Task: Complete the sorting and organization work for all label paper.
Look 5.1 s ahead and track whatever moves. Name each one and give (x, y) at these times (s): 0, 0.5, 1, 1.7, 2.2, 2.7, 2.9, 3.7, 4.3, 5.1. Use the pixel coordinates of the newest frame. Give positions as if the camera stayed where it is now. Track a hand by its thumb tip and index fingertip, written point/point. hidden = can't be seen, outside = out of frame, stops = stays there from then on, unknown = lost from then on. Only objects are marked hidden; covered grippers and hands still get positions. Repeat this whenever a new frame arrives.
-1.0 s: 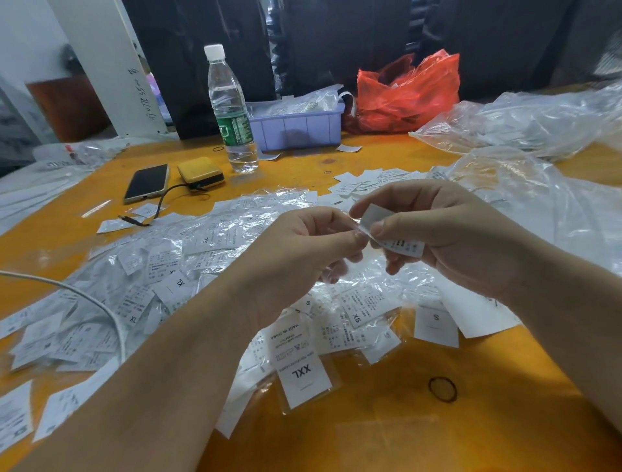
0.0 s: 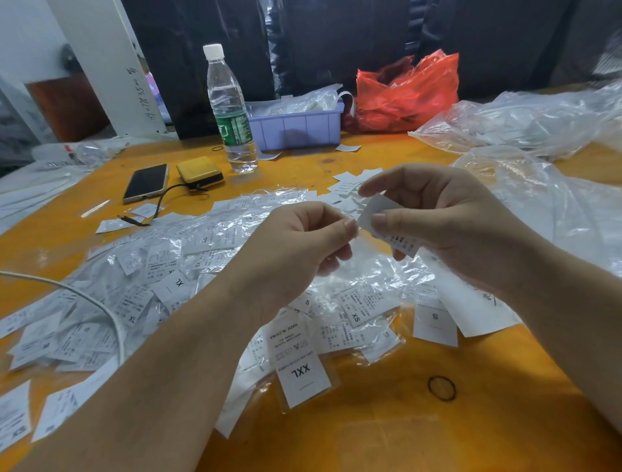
white XL size label: (391, 226) (382, 239) (384, 237) (388, 239) (388, 227) (386, 228) (390, 221) (385, 235) (381, 252) (392, 267)
small clear plastic sleeve: (347, 245) (344, 244) (343, 241) (344, 239) (343, 238) (342, 235) (343, 233) (341, 237) (340, 237) (349, 248)
left hand: (355, 224)/(357, 238) (352, 224)/(348, 228) (362, 240)/(356, 222) (366, 236)/(359, 216) (368, 239)/(356, 213) (365, 234)/(353, 210) (362, 231)/(349, 208) (363, 229)/(352, 212) (375, 234)/(360, 218) (371, 234)/(371, 242)
right hand: (369, 225)/(358, 199) (364, 241)/(348, 216) (360, 236)/(350, 215) (367, 236)/(350, 217) (368, 226)/(358, 202) (369, 226)/(356, 205) (375, 219)/(360, 195) (361, 236)/(349, 202) (355, 254)/(347, 197) (370, 274)/(348, 218)

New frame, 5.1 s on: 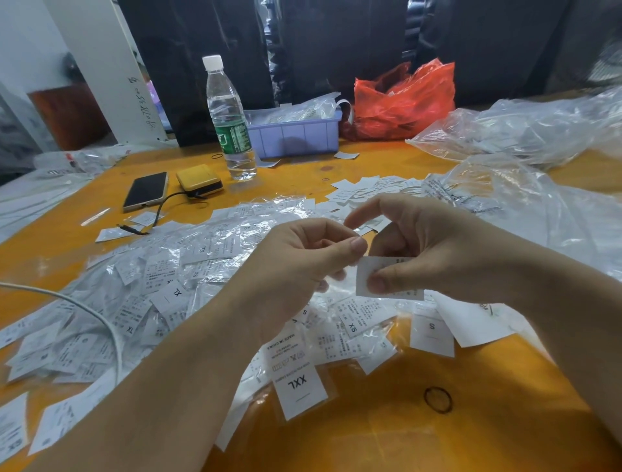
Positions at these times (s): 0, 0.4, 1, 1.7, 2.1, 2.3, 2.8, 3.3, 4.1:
white XL size label: (388, 277) (387, 277) (370, 263) (356, 238) (345, 247) (342, 241) (338, 250) (327, 249) (332, 267)
small clear plastic sleeve: (345, 259) (344, 259) (338, 265) (336, 243) (339, 249) (340, 242) (338, 250) (329, 249) (332, 267)
left hand: (367, 245)/(367, 252) (362, 242)/(367, 252) (358, 244)/(356, 242) (334, 233)/(337, 224) (343, 239)/(341, 227) (339, 235)/(335, 223) (345, 238)/(343, 224) (347, 232)/(339, 216) (324, 237)/(319, 236)
right hand: (366, 285)/(344, 229) (365, 283)/(342, 229) (359, 271)/(346, 218) (369, 240)/(368, 224) (360, 247)/(358, 218) (373, 238)/(368, 231) (361, 244)/(359, 236) (341, 247)/(357, 252) (382, 207)/(382, 197)

